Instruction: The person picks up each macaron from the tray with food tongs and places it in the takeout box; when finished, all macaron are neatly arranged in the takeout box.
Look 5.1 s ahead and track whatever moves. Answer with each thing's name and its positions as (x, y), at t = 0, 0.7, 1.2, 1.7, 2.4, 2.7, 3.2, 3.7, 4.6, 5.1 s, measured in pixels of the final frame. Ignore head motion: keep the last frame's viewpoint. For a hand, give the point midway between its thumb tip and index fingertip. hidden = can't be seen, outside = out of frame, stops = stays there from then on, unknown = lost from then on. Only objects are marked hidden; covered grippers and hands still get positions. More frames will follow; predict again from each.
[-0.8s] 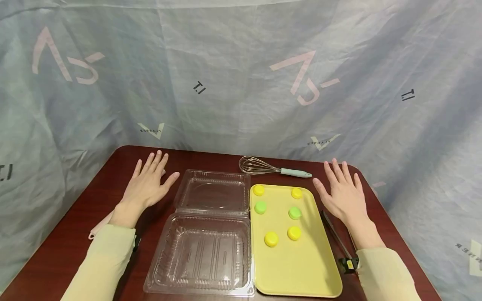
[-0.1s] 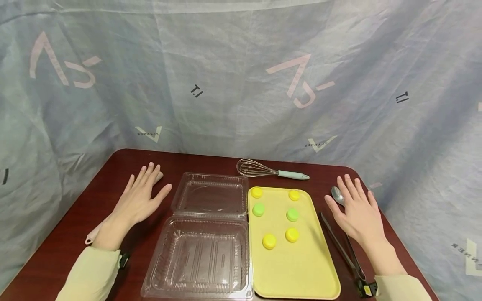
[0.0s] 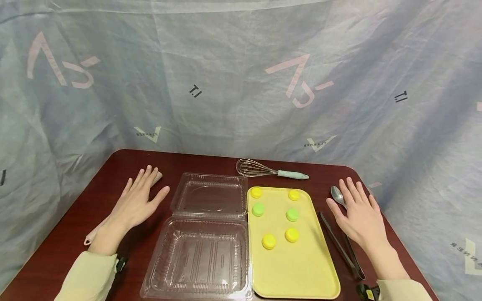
left hand: (165, 178) (166, 196) (172, 211) (176, 221) stops
right hand: (338, 191) (347, 214) (346, 225) (342, 231) (340, 236) (339, 236) (340, 234) (343, 226) (340, 204) (333, 197)

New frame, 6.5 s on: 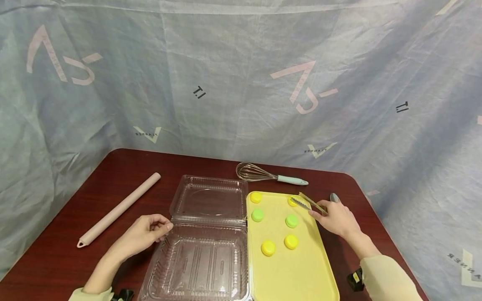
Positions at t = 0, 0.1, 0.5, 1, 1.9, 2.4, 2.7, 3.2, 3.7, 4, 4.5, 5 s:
right hand: (315, 209) (314, 210) (313, 210) (313, 211) (313, 210) (313, 212) (309, 211) (299, 204) (285, 205) (275, 210) (257, 220) (245, 227)

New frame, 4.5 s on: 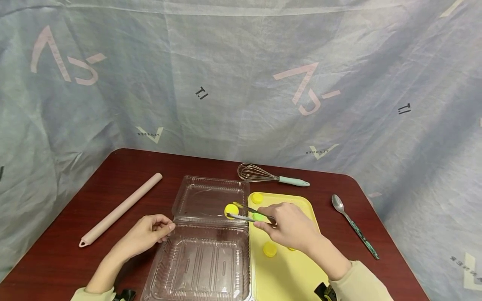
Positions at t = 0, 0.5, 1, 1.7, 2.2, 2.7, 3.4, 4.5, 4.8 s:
right hand: (259, 221) (247, 228) (236, 238) (222, 243) (214, 248) (213, 251) (214, 252) (220, 247) (227, 247)

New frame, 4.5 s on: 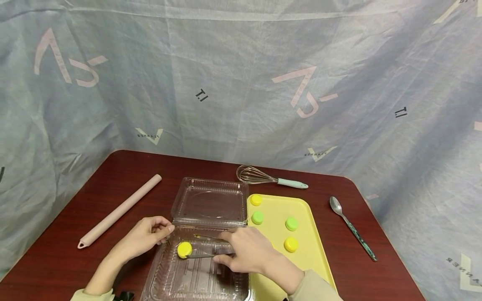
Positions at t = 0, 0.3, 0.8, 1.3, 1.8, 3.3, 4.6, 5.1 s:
right hand: (219, 248) (226, 248) (242, 239) (264, 229) (286, 223) (315, 226) (315, 236) (315, 235)

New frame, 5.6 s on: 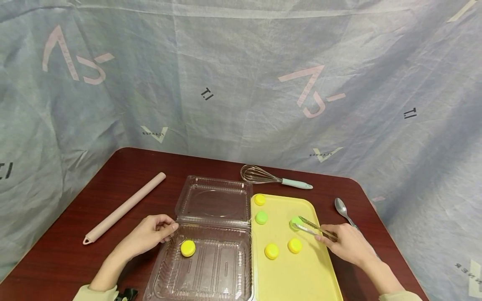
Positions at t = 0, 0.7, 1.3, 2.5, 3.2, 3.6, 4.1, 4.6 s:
right hand: (320, 237) (319, 233) (311, 228) (283, 224) (265, 232) (251, 238) (242, 245) (232, 253)

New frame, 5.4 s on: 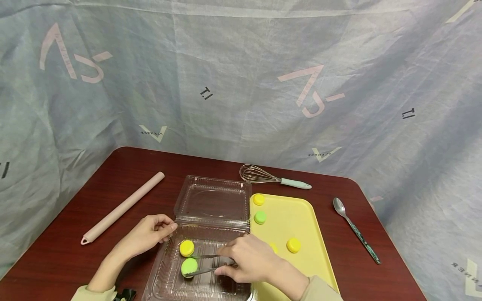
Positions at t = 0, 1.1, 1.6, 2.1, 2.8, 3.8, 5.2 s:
right hand: (220, 266) (211, 273) (211, 274) (210, 274) (210, 272) (229, 255) (284, 236)

